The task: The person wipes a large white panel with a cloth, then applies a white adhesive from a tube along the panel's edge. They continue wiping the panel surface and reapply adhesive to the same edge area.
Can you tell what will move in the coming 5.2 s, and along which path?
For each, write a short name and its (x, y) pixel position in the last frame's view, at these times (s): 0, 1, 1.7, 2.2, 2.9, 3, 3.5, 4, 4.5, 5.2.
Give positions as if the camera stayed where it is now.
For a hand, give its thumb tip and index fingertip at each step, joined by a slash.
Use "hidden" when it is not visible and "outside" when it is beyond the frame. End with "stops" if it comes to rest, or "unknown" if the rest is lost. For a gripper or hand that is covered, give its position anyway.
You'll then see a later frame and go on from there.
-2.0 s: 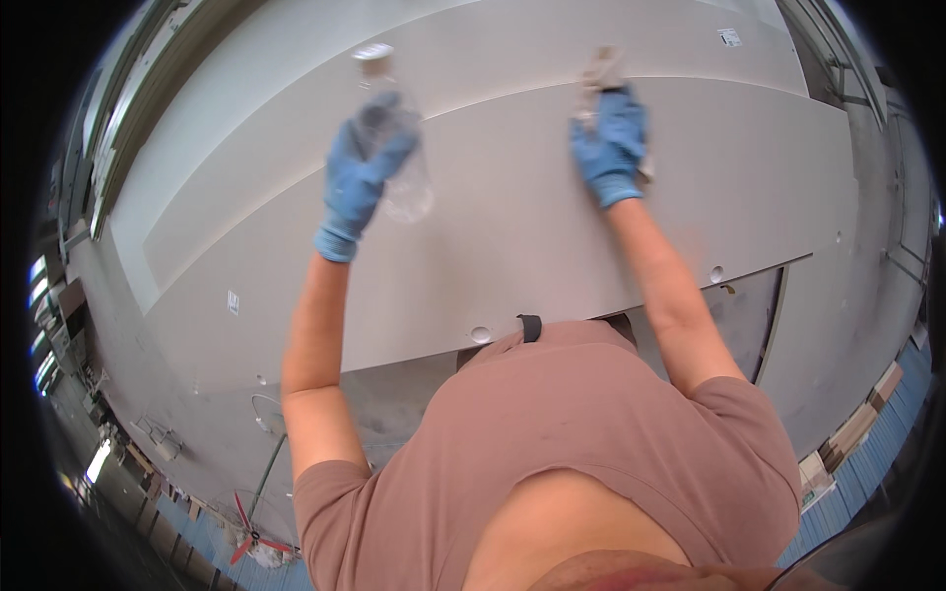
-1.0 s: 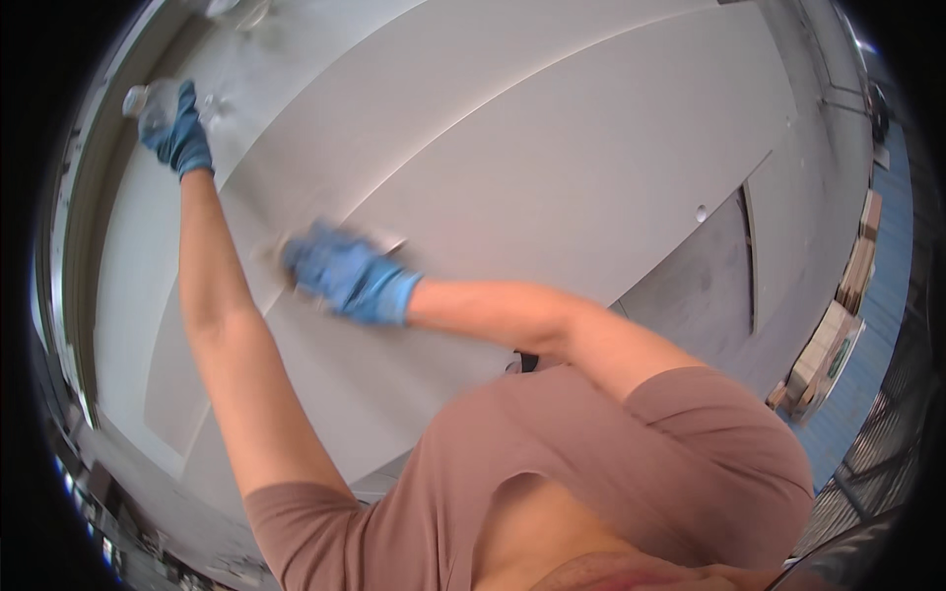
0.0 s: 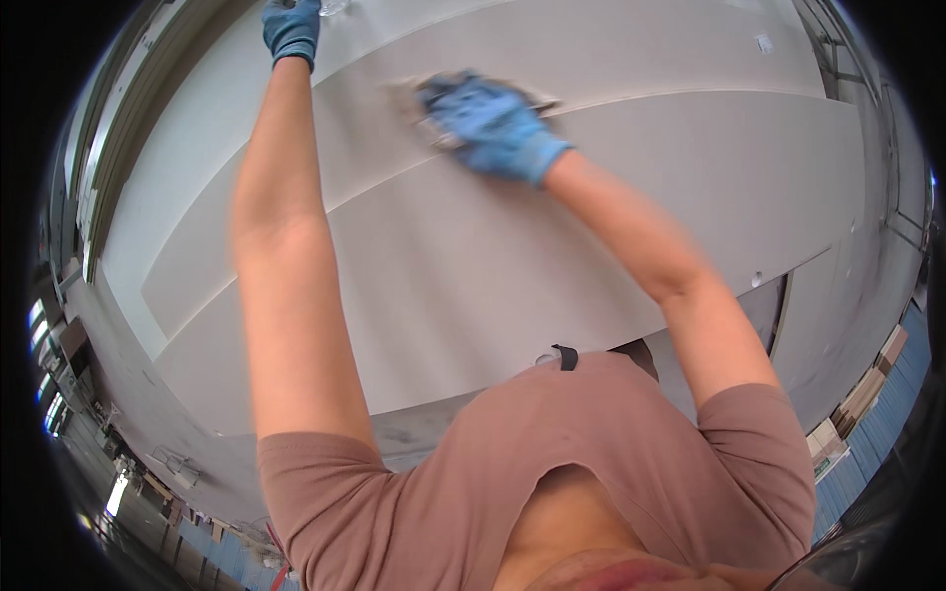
clear plastic bottle: (315, 6) (301, 27) stops
beige wiping cloth: (458, 108) (747, 175) (697, 257) (650, 196) (347, 230) (307, 247) (207, 318) (215, 304) (167, 343) (172, 335)
left hand: outside/(299, 2) (381, 317)/(353, 302) (424, 347)/(402, 337) (373, 373)/(358, 365) (266, 390)/(257, 397) (267, 391)/(258, 397) (273, 397)/(258, 397) (227, 409)/(217, 414) (229, 409)/(216, 411) (248, 433)/(244, 428)
right hand: (441, 130)/(429, 108) (713, 136)/(739, 118) (680, 287)/(694, 257) (618, 215)/(648, 180) (340, 252)/(324, 212) (308, 265)/(287, 230) (214, 329)/(198, 311) (223, 322)/(212, 298) (180, 356)/(164, 339) (185, 345)/(171, 330)

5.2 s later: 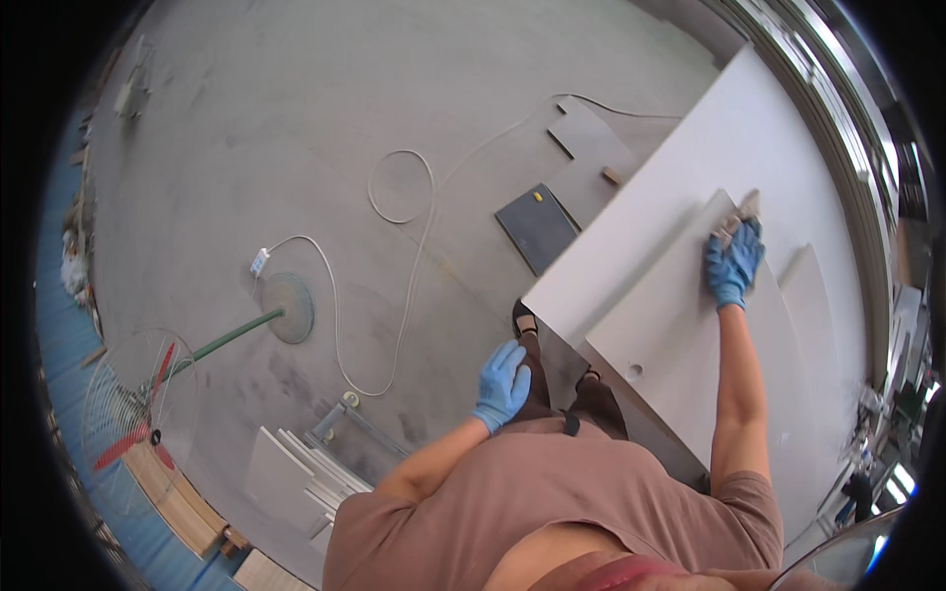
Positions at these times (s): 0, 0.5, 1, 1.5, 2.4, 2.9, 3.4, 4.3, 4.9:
beige wiping cloth: (738, 226) (650, 308) (604, 333) (633, 376) (700, 360) (802, 399) (730, 256) (660, 280) (666, 270)
left hand: (525, 367)/(522, 351) (514, 342)/(509, 330) (483, 354)/(480, 347) (513, 365)/(505, 361) (565, 369)/(558, 367) (506, 377)/(503, 380) (556, 367)/(551, 364) (526, 391)/(526, 391) (508, 397)/(509, 399)
right hand: (710, 239)/(739, 220) (636, 332)/(656, 302) (594, 352)/(598, 332) (618, 393)/(630, 372) (676, 375)/(691, 356) (800, 373)/(810, 383) (723, 260)/(729, 245) (641, 286)/(648, 263) (646, 280)/(658, 252)

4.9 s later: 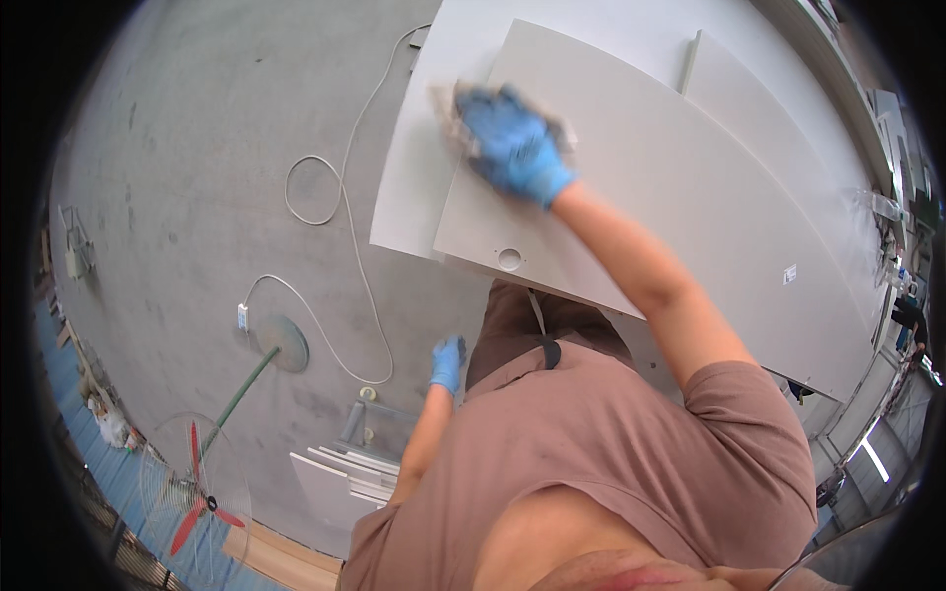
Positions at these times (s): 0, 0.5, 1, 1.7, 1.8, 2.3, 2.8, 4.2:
beige wiping cloth: (488, 124) (441, 219) (512, 134) (531, 267) (558, 282) (772, 373) (794, 380) (835, 394)
left hand: (454, 335)/(462, 335) (459, 330)/(463, 330) (477, 323)/(480, 324) (410, 303)/(412, 304) (408, 298)/(408, 299) (518, 343)/(511, 336) (720, 406)/(718, 391) (811, 347)/(824, 332)
right hand: (472, 148)/(462, 112) (437, 246)/(420, 212) (479, 165)/(479, 137) (513, 297)/(510, 264) (545, 308)/(551, 281) (752, 371)/(771, 367) (783, 382)/(797, 378) (830, 393)/(834, 395)

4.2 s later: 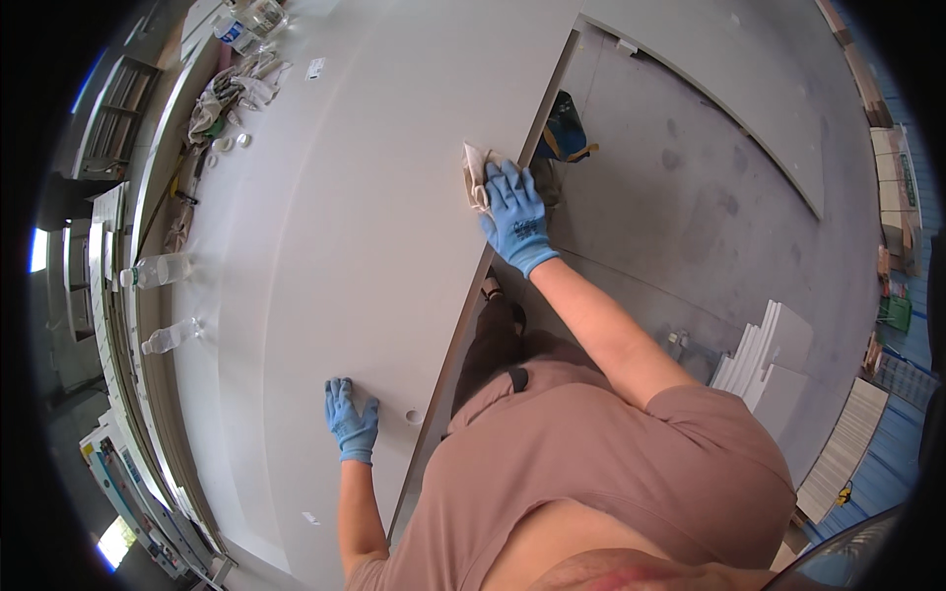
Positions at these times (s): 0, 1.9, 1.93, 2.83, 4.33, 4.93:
beige wiping cloth: (488, 179) (334, 153) (336, 141) outside outside outside
left hand: (371, 403)/(345, 382) (398, 252)/(338, 237) (398, 253)/(337, 237) (396, 262)/(334, 241) (391, 261)/(332, 250) (386, 267)/(329, 254)
right hand: (481, 214)/(489, 187) (333, 162)/(319, 158) (338, 148)/(323, 144) outside outside outside

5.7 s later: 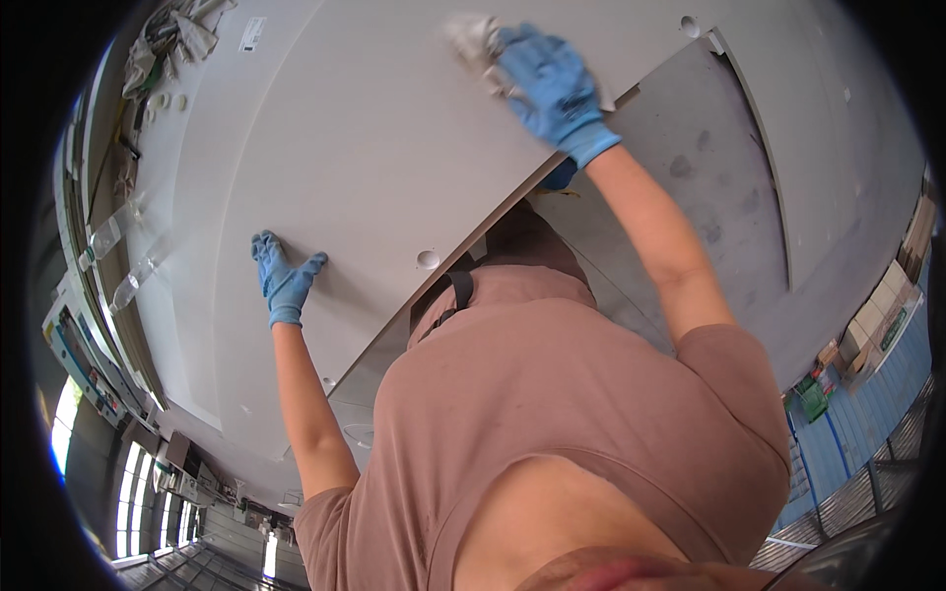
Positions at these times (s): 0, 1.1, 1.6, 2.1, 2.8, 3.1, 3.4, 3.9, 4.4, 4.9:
beige wiping cloth: (507, 59) (413, 294) (542, 175) (559, 117) (427, 219) (402, 213) (547, 83) (576, 69) (488, 150) (656, 65)
left hand: (318, 257)/(264, 234) (325, 240)/(268, 219) (325, 235)/(267, 216) unknown
right hand: (515, 76)/(515, 46) (419, 320)/(396, 314) (550, 203)/(538, 175) (538, 148)/(542, 134) (429, 258)/(410, 240) (410, 245)/(391, 223) (541, 106)/(535, 87) (564, 90)/(558, 73) (493, 179)/(483, 163) (647, 82)/(647, 58)

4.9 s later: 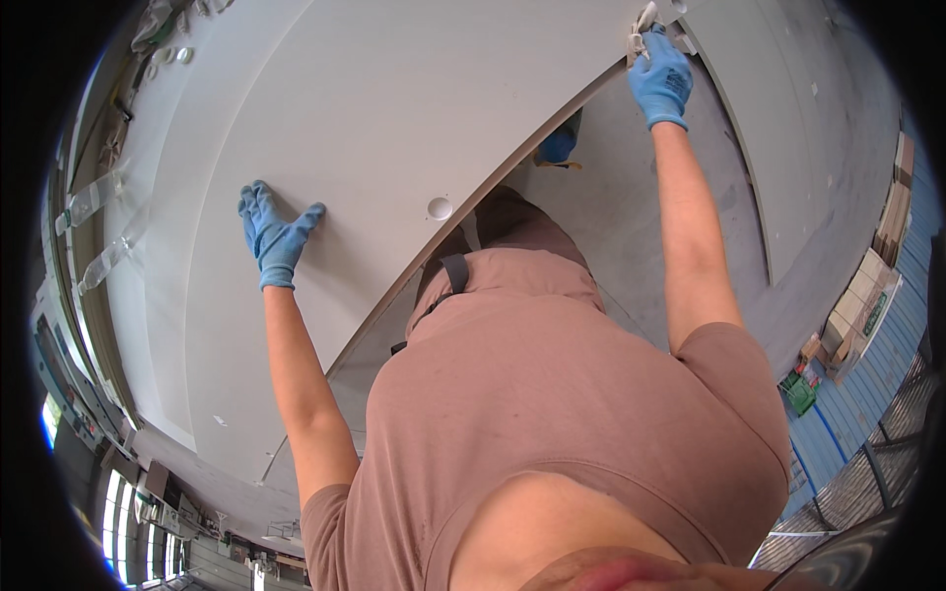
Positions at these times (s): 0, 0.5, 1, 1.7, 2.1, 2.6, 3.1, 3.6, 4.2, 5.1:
beige wiping cloth: (650, 40) (657, 91) (551, 156) (473, 201) (456, 198) (385, 172) (171, 131) (139, 125) stops
white adhesive tube: hidden hidden hidden hidden hidden (199, 9) (199, 9) (199, 9) (179, 14) (517, 125)
right hand: (644, 53)/(644, 33) (677, 80)/(661, 62) (584, 138)/(553, 128) (523, 153)/(477, 168) (487, 192)/(456, 178) (376, 170)/(356, 146) (331, 81)/(328, 46) (330, 81)/(337, 49) (332, 83)/(340, 53) (493, 137)/(480, 149)

